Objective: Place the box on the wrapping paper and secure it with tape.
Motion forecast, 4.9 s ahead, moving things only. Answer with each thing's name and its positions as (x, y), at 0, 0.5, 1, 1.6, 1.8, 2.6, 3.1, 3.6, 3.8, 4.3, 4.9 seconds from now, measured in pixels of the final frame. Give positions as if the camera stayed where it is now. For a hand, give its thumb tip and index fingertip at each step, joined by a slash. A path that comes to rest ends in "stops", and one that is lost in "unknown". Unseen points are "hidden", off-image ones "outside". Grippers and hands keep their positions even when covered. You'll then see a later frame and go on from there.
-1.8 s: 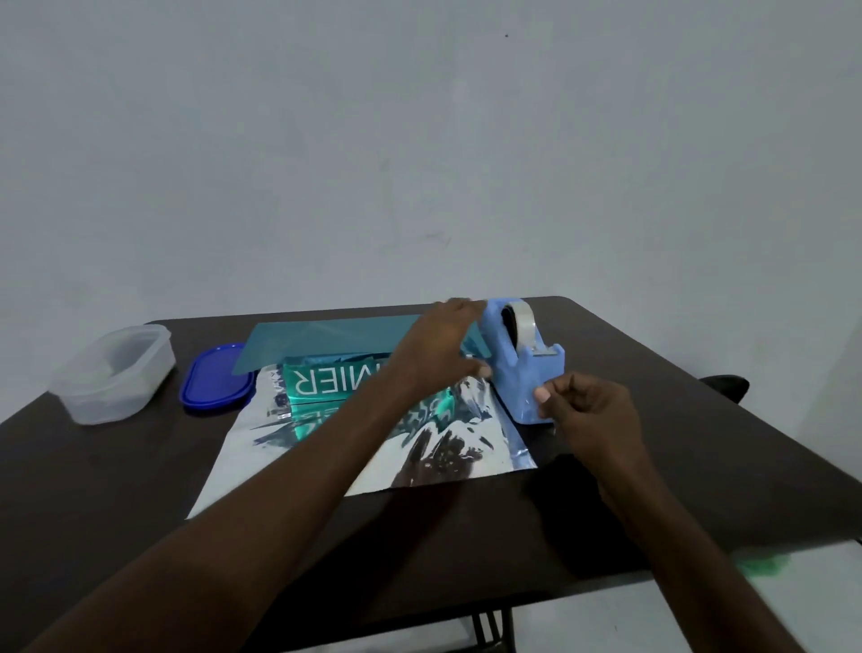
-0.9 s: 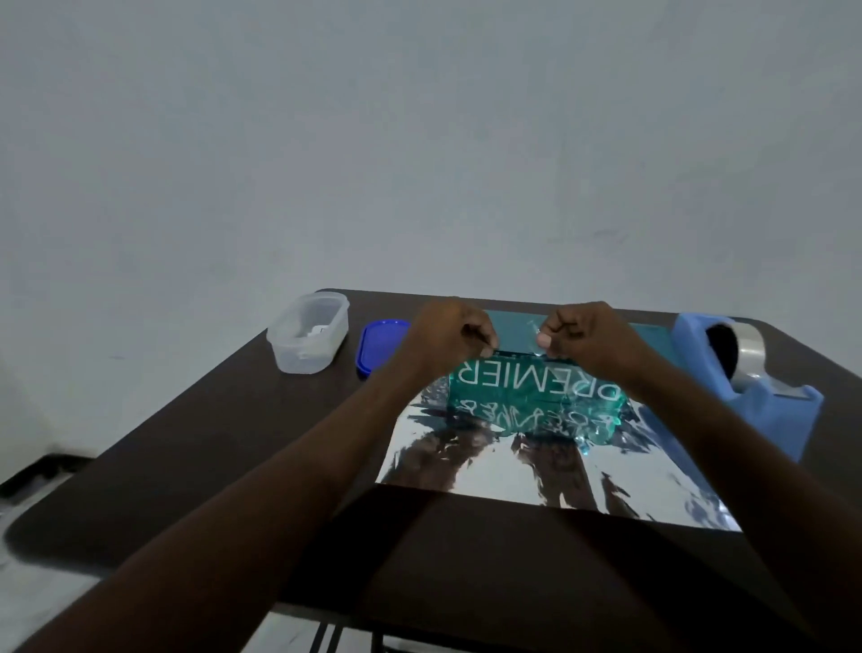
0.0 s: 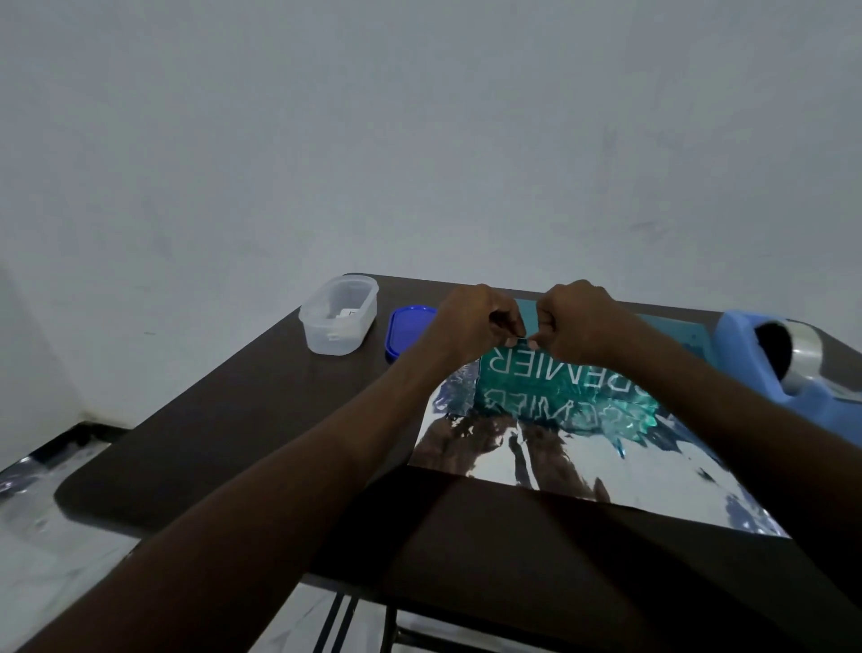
teal and silver wrapping paper: (566, 434) (562, 426) (554, 426) (552, 424) (560, 426) (564, 411) (555, 405) (539, 374) (556, 370) (588, 385) (575, 393)
left hand: (505, 342)/(516, 331) (508, 342)/(517, 334) (502, 319)/(507, 317) (532, 319)/(534, 321) (550, 335)/(552, 331) (574, 308)/(566, 306) (546, 294)/(554, 298) (500, 290)/(492, 295) (483, 297)/(483, 305) (537, 316)/(528, 322) (548, 336)/(541, 341)
right hand: (525, 343)/(550, 336) (574, 346)/(590, 329) (552, 342)/(555, 342) (558, 345)/(560, 346) (564, 346)/(562, 345) (601, 338)/(604, 357) (583, 333)/(586, 358) (573, 324)/(577, 330) (575, 322)/(580, 332) (564, 327)/(559, 346) (578, 339)/(557, 341)

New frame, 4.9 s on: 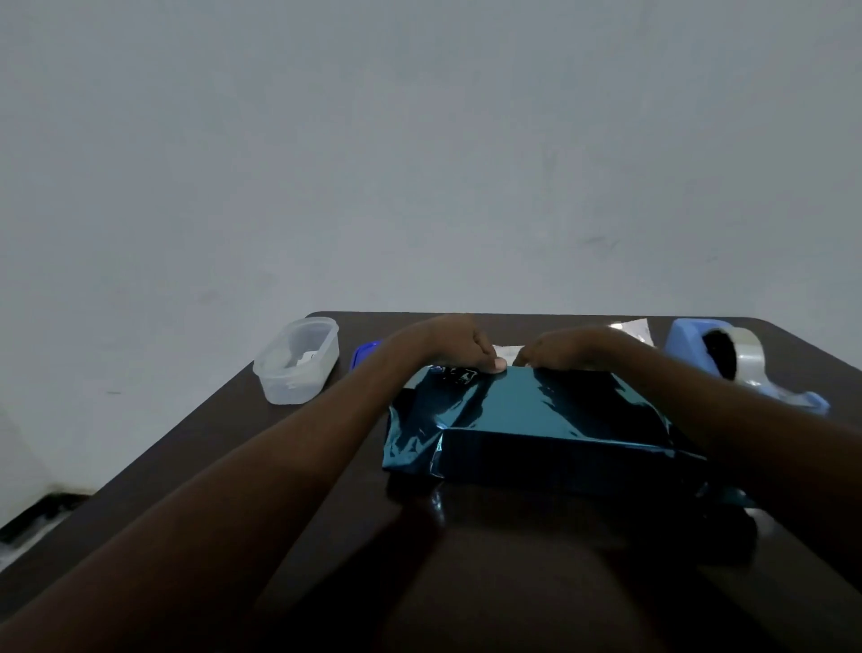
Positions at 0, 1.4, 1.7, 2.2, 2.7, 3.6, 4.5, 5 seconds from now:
teal and silver wrapping paper: (539, 417) (561, 427) (564, 428) (554, 423) (524, 401) (512, 398) (528, 384) (521, 381)
left hand: (504, 363)/(499, 368) (510, 362)/(503, 359) (500, 356)/(493, 348) (508, 318)/(508, 312) (514, 300)/(516, 297) (521, 325)/(510, 323) (506, 368)/(500, 382) (513, 393)/(513, 364)
right hand: (537, 362)/(519, 365) (523, 360)/(549, 384) (526, 360)/(553, 382) (545, 365)/(547, 378) (536, 366)/(545, 368) (517, 390)/(532, 372) (512, 411)/(544, 374) (524, 400)/(555, 369)

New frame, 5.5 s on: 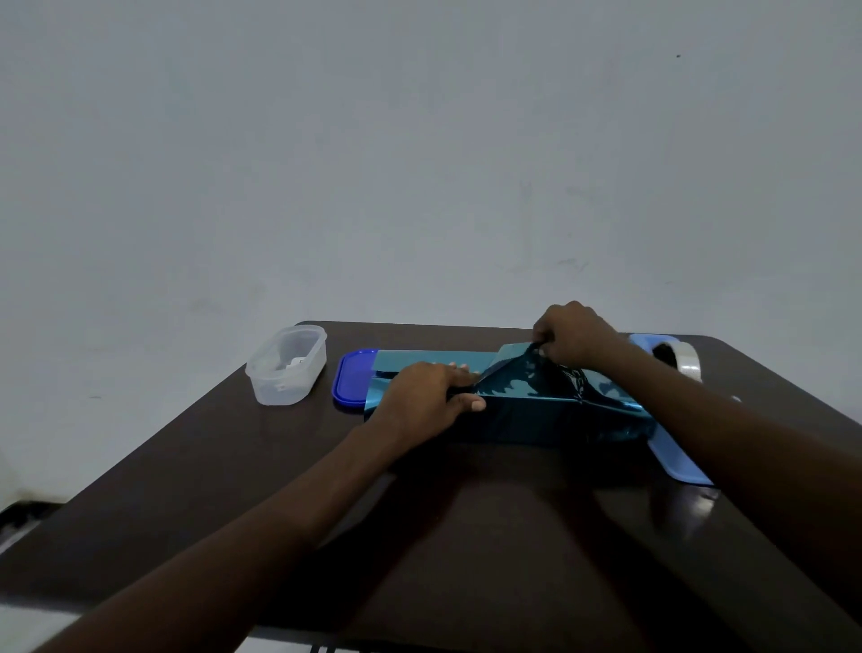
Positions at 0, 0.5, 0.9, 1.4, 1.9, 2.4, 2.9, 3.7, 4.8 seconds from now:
teal and silver wrapping paper: (501, 390) (507, 387) (504, 384) (498, 383) (488, 387) (484, 384) (487, 380) (504, 384) (511, 386)
left hand: (485, 398)/(479, 366) (483, 393)/(475, 356) (482, 394)/(480, 364) (470, 394)/(473, 365) (460, 395)/(461, 366) (454, 393)/(456, 364) (464, 391)/(467, 362) (483, 393)/(480, 368) (492, 380)/(498, 371)
right hand: (550, 349)/(540, 349) (604, 342)/(582, 340) (527, 365)/(545, 340) (537, 385)/(570, 373) (611, 351)/(591, 350) (616, 349)/(621, 349) (495, 391)/(500, 345) (522, 385)/(517, 380) (714, 369)/(727, 368)

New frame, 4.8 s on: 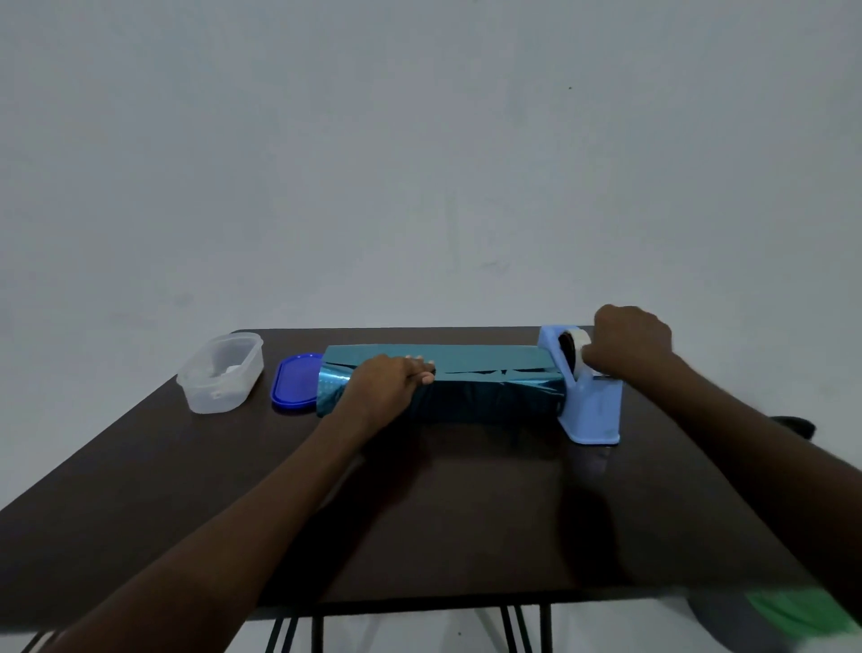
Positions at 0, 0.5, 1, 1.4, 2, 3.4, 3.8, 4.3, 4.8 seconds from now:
piece of clear tape: hidden hidden (611, 376) (611, 393) (611, 390) (445, 369) (451, 372) stops

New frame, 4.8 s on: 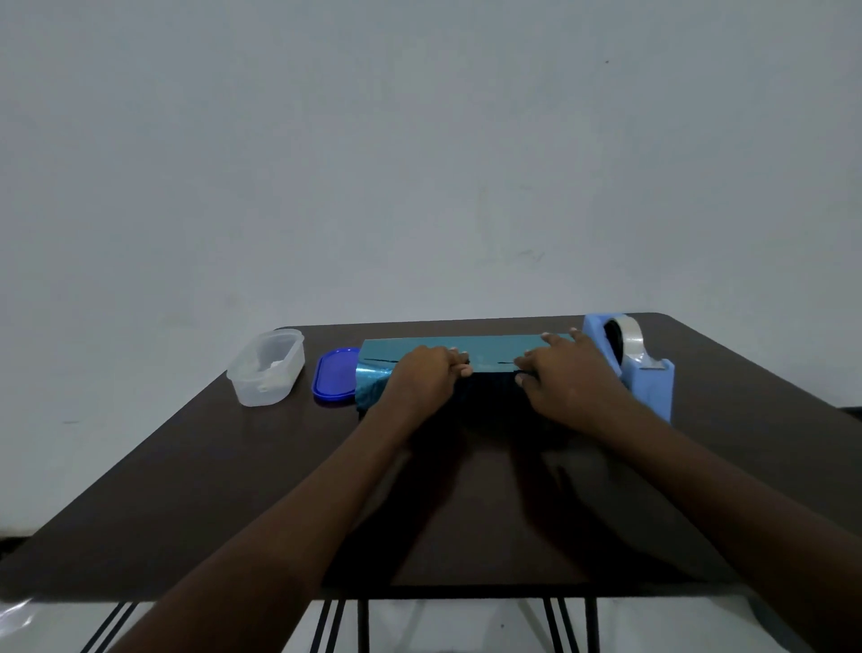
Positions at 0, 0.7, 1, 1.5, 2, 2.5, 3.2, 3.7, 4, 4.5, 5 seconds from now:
piece of clear tape: hidden hidden (658, 334) (670, 387) (662, 403) (516, 325) (510, 354) (514, 363) (530, 364) hidden hidden
left hand: (464, 366)/(464, 356) (638, 400)/(608, 313) (659, 400)/(622, 306) (660, 403)/(617, 313) (615, 360)/(603, 326) (501, 363)/(502, 348) stops
right hand: (519, 371)/(516, 361) (652, 356)/(667, 356) (667, 330)/(669, 328) (674, 394)/(671, 419) (663, 409)/(663, 427) (528, 329)/(538, 343) (511, 354)/(535, 359) (511, 363)/(549, 352) (536, 363)/(573, 345) (542, 393)/(537, 352) (519, 387)/(520, 349)

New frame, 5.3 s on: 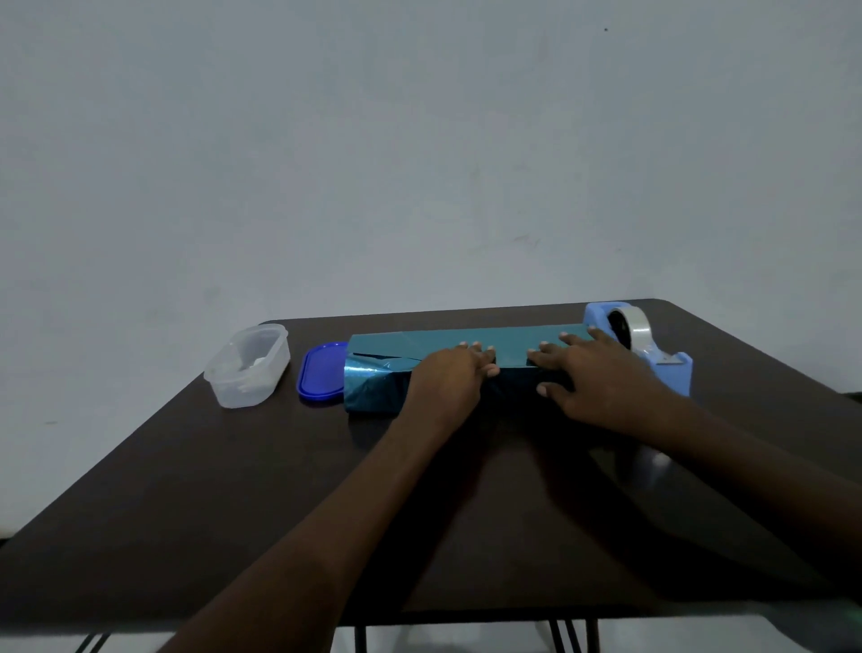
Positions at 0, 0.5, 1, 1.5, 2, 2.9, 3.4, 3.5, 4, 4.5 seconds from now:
teal and silver wrapping paper: (478, 362) (468, 366) (468, 366) (468, 366) (468, 366) (470, 363) (464, 368) stops
piece of clear tape: hidden hidden (660, 326) (681, 384) (675, 395) (509, 312) (494, 315) (488, 316) (428, 341) (427, 362)
left hand: (490, 361)/(494, 346) (621, 386)/(586, 316) (660, 399)/(620, 307) (661, 403)/(621, 307) (660, 402)/(622, 308) (502, 362)/(499, 344) (422, 368)/(425, 344) (415, 369)/(418, 340) stops
right hand: (537, 381)/(526, 346) (669, 341)/(708, 355) (679, 323)/(669, 334) (688, 392)/(685, 406) (685, 393)/(678, 407) (519, 307)/(513, 318) (506, 326)/(507, 335) (500, 323)/(501, 337) (429, 343)/(461, 348) (428, 359)/(469, 339)

